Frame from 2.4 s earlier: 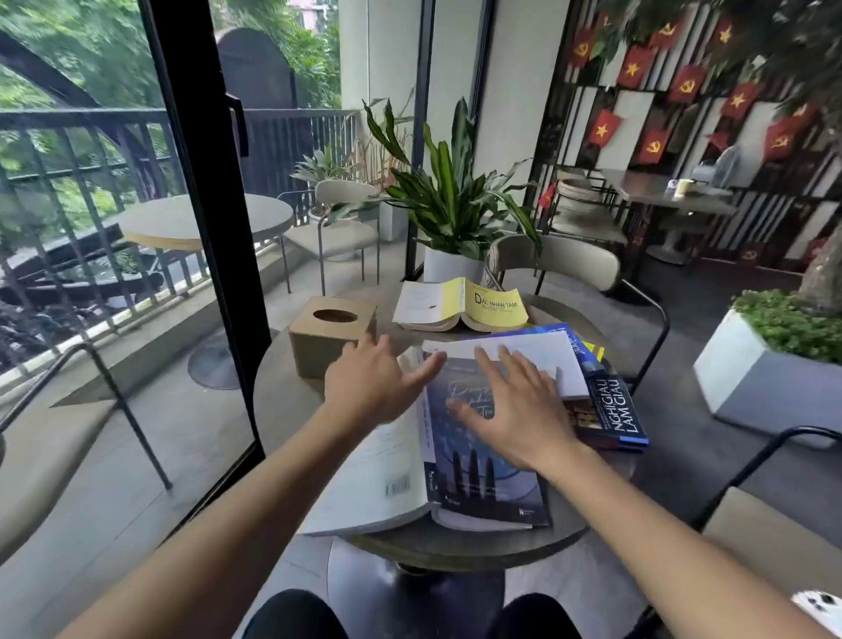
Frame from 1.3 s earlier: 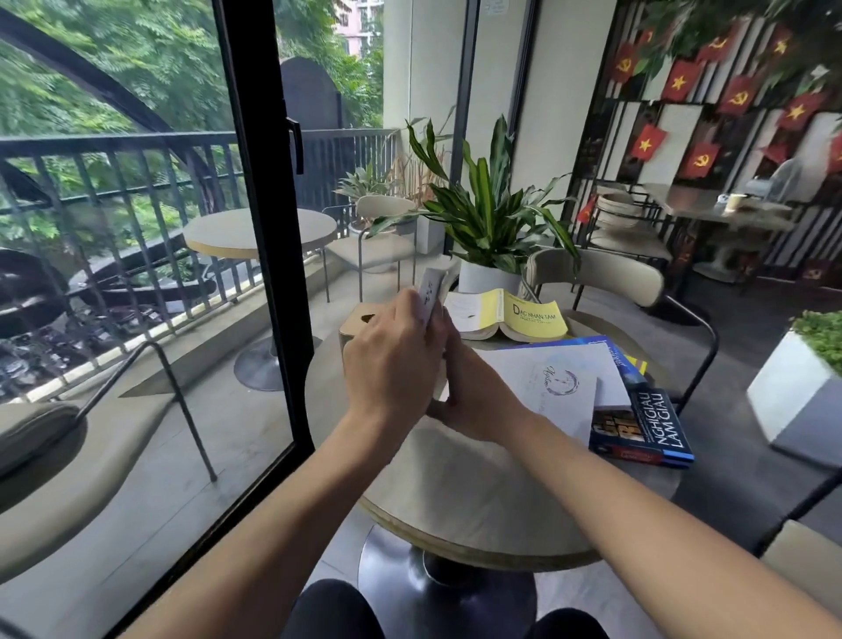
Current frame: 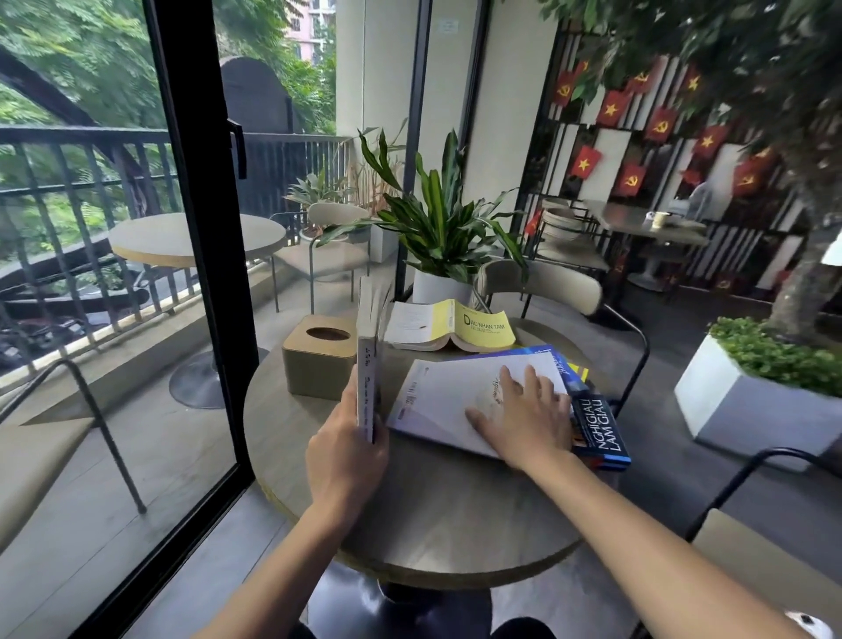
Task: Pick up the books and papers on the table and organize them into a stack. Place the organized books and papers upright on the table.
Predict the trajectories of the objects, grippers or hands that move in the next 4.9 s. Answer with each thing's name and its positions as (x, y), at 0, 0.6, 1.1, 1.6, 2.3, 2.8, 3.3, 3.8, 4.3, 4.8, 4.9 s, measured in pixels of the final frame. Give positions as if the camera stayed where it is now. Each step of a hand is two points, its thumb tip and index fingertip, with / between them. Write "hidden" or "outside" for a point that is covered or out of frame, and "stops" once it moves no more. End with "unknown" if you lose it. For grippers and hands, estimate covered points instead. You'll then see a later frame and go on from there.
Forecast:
dark-covered book with white spine: (368, 366) (380, 358) (396, 351) (407, 346) (407, 346) (409, 350) (412, 344) (409, 344) (413, 342) (421, 337) (422, 342)
thin white book with round emblem: (460, 406) (460, 418) (437, 356) (438, 352) (410, 311) (416, 325) (433, 330) (446, 335) (439, 332) (447, 310) (448, 318)
white book with pale blue picture: (520, 369) (520, 369) (520, 369) (520, 369) (520, 369) (520, 369) (520, 369) (507, 377) (489, 348) (463, 312) (461, 321)
left hand: (376, 421)/(359, 377) (387, 413)/(367, 365) (422, 399)/(379, 354) (419, 389)/(386, 346) (427, 393)/(404, 349) (428, 396)/(403, 346) (424, 397)/(400, 339) (423, 397)/(399, 343) (432, 387)/(402, 345) (479, 406)/(407, 327) (481, 405)/(416, 336)
right hand: (469, 403)/(506, 361) (486, 394)/(524, 372) (470, 315)/(508, 280) (458, 304)/(452, 319) (395, 329)/(406, 274) (397, 329)/(407, 282) (485, 371)/(516, 341) (526, 383)/(571, 389) (506, 324)/(515, 321) (423, 290)/(455, 257) (399, 318)/(443, 260)

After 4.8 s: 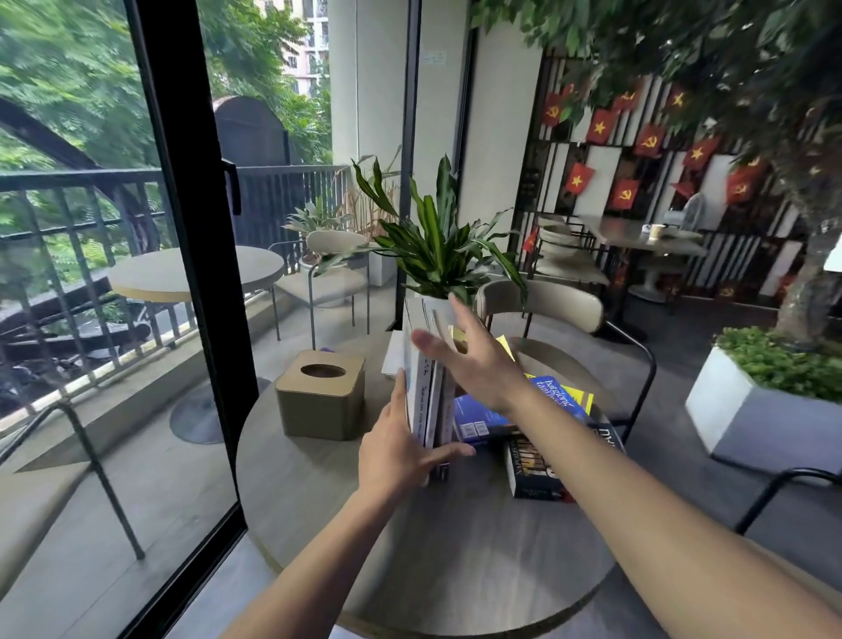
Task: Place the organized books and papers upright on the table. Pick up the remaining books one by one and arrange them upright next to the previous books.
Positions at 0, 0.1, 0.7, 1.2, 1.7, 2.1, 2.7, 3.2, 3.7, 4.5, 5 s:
thin white book with round emblem: (426, 379) (428, 386) (430, 363) (429, 372) (427, 368) (430, 368) (433, 370) (433, 380) (425, 390) (429, 372) (425, 370)
white book with pale blue picture: (442, 385) (443, 390) (440, 379) (469, 369) (474, 363) (473, 366) (467, 366) (454, 373) (438, 388) (466, 379) (472, 383)
blue paperback book: (520, 410) (520, 410) (520, 410) (520, 410) (513, 404) (514, 396) (478, 378) (463, 386) (447, 400) (464, 378) (468, 379)
left hand: (480, 447)/(403, 363) (482, 444)/(413, 371) (453, 432)/(417, 376) (452, 431)/(415, 378) (443, 434)/(418, 382) (449, 431)/(417, 379) (454, 418)/(416, 384) (466, 437)/(417, 379) (456, 433)/(411, 387) (458, 434)/(408, 384) (457, 436)/(415, 393)
right hand: (414, 331)/(448, 291) (391, 360)/(436, 295) (412, 360)/(427, 308) (486, 375)/(508, 351) (512, 406)/(568, 396) (526, 388)/(561, 379) (475, 336)/(475, 315) (414, 337)/(447, 294) (410, 354)/(427, 305) (505, 390)/(541, 348) (521, 473)/(547, 422)

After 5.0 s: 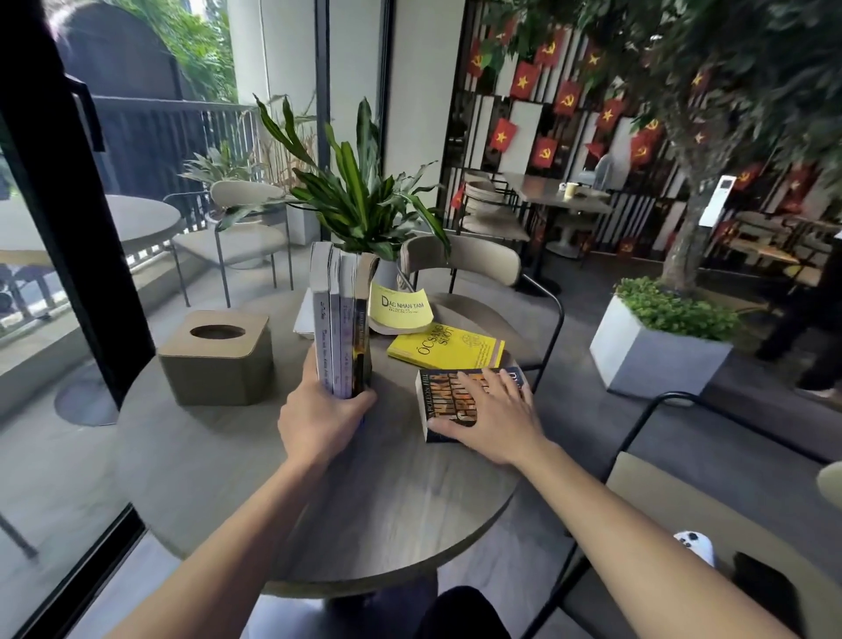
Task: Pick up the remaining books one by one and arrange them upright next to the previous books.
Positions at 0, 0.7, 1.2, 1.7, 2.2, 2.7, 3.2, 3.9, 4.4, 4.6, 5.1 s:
dark-covered book with white spine: (321, 323) (316, 317) (308, 310) (310, 309) (309, 307) (309, 309) (317, 318) stops
thin white book with round emblem: (334, 324) (330, 318) (322, 312) (323, 312) (323, 309) (322, 311) (330, 320) stops
white book with pale blue picture: (346, 325) (342, 319) (334, 313) (335, 313) (334, 311) (334, 312) (341, 321) (348, 313) (345, 318) stops
blue paperback book: (362, 327) (355, 320) (346, 312) (347, 311) (346, 309) (346, 310) (354, 319) (359, 313) (357, 320) stops
pale yellow and white book: (391, 308) (391, 308) (375, 302) (377, 302) (379, 294) (400, 297) (378, 330) (371, 320) (375, 328) stops
left hand: (369, 390)/(324, 350) (360, 373)/(310, 337) (351, 360)/(299, 326) (351, 363)/(306, 332) (351, 361)/(303, 326) (350, 362)/(301, 324) (363, 387)/(327, 334) (378, 376)/(322, 319) (382, 371)/(321, 320) (380, 374)/(323, 326) (379, 374)/(328, 330)
right hand: (432, 419)/(460, 369) (402, 352)/(427, 308) (360, 336)/(376, 303) (362, 319)/(375, 312) (383, 304)/(387, 302) (403, 321)/(423, 310) (370, 348)/(361, 337) (311, 333)/(364, 259) (394, 356)/(421, 301) (426, 355)/(454, 306) (449, 450)/(437, 374)

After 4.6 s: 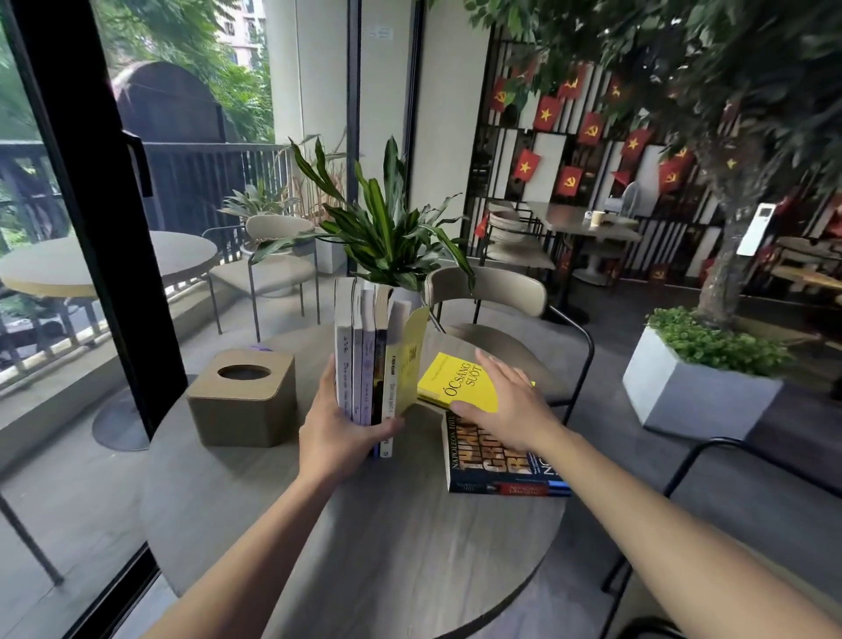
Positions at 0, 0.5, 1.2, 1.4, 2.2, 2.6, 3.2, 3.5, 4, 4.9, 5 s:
dark Nghi Giau Lam Giau book: (503, 456) (502, 461) (470, 383) (431, 369) (407, 373) (407, 374) (408, 382) stops
bright yellow book: (467, 383) (467, 383) (467, 383) (467, 383) (467, 383) (467, 383) (473, 385) (473, 386) (480, 368) (422, 368) (422, 368)
right hand: (450, 401)/(479, 348) (473, 503)/(461, 418) (473, 358)/(479, 334) (446, 355)/(459, 338) (357, 374)/(402, 319) (360, 369)/(402, 320) (467, 427)/(466, 378) (478, 422)/(454, 384) (498, 387)/(488, 375) (396, 437)/(412, 376) (383, 448)/(406, 376)

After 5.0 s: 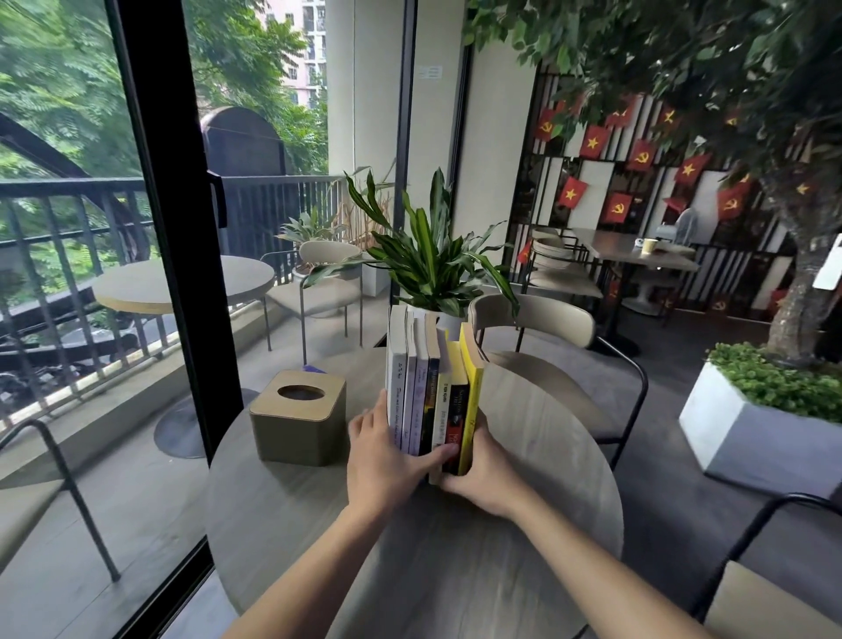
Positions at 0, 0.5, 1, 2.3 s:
dark-covered book with white spine: (397, 382) (392, 392) (370, 393) (393, 394)
thin white book with round emblem: (409, 385) (407, 394) (383, 395) (405, 395)
white book with pale blue picture: (421, 386) (419, 394) (394, 396) (416, 396)
blue paperback book: (432, 389) (430, 395) (406, 395) (429, 396)
pale yellow and white book: (442, 407) (442, 406) (421, 407) (439, 410)
dark Nghi Giau Lam Giau book: (458, 411) (456, 411) (437, 410) (454, 412)
bright yellow book: (471, 398) (466, 394) (444, 392) (471, 405)
tan tissue box: (299, 416) (299, 416) (319, 421) (338, 421)
left hand: (456, 446)/(396, 392) (413, 450)/(377, 378) (416, 443)/(386, 371) (435, 436)/(382, 355)
right hand: (430, 477)/(453, 405) (413, 468)/(453, 397) (404, 468)/(444, 382) (422, 457)/(475, 372)

